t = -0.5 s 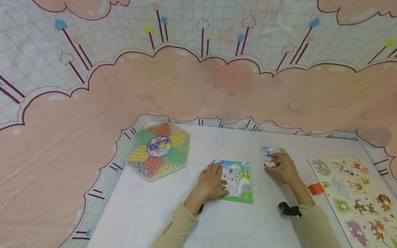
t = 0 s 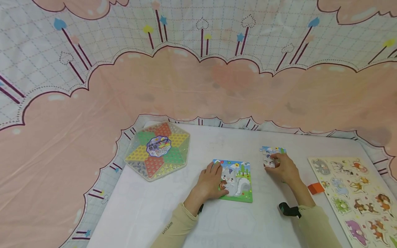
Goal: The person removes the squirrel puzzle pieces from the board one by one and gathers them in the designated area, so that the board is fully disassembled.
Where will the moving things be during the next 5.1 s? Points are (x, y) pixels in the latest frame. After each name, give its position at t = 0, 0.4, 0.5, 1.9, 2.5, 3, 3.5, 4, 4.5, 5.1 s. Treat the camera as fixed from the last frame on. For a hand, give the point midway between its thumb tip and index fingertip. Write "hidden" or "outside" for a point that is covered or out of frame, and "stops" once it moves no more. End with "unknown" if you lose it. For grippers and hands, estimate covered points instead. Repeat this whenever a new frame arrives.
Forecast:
right hand: (263, 163) (263, 163) (263, 163) (256, 167) (243, 174) (233, 184) (230, 190) (230, 192) (230, 192) (234, 188)

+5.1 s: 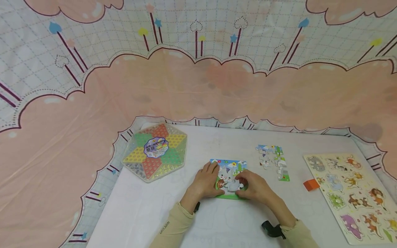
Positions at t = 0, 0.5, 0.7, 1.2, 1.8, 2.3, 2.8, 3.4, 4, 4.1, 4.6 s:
gray squirrel body puzzle piece: (234, 186) (248, 175) (254, 174) (263, 174) (268, 174) stops
right hand: (232, 187) (246, 177) (251, 175) (260, 174) (265, 175) (265, 176) (265, 176) (259, 174) (234, 172) (230, 172) (218, 174)

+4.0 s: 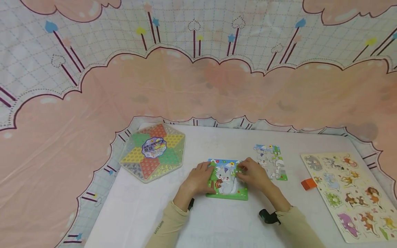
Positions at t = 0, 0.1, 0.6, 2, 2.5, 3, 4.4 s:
treetop and sky corner puzzle piece: (217, 167) (217, 167) (216, 167) (216, 167) (217, 167) (218, 165) (245, 148)
right hand: (233, 172) (228, 172) (216, 174) (215, 172) (216, 170) (220, 167) (245, 150)

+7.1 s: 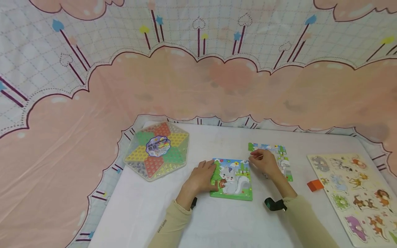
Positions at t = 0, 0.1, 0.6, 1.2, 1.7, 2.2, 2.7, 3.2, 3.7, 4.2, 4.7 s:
green tree edge puzzle piece: (218, 176) (218, 176) (218, 176) (219, 176) (220, 176) (221, 176) (221, 175) (220, 175) (220, 175) (230, 169) (253, 159)
right hand: (246, 157) (242, 159) (230, 170) (223, 179) (223, 179) (222, 178) (224, 177) (222, 178) (222, 177) (233, 170) (254, 162)

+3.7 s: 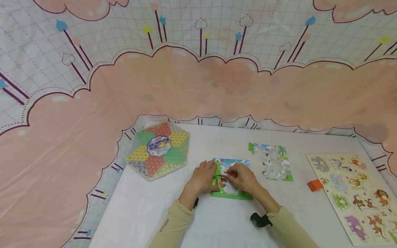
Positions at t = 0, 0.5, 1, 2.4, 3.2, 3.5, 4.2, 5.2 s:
green tree edge puzzle piece: (221, 174) (231, 169) (253, 159) stops
right hand: (222, 176) (233, 169) (255, 161) (252, 166) (245, 170) (245, 171) (235, 171) (220, 186)

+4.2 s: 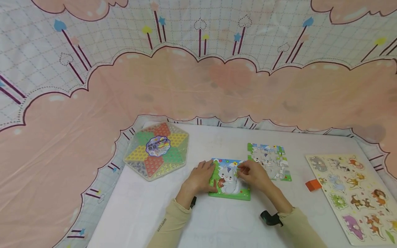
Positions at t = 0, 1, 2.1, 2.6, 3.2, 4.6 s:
acorn and grass corner puzzle piece: (218, 186) (219, 186) (228, 181) (246, 174) (256, 173) hidden
right hand: (234, 172) (219, 186) (229, 179) (246, 172) (256, 171) unknown

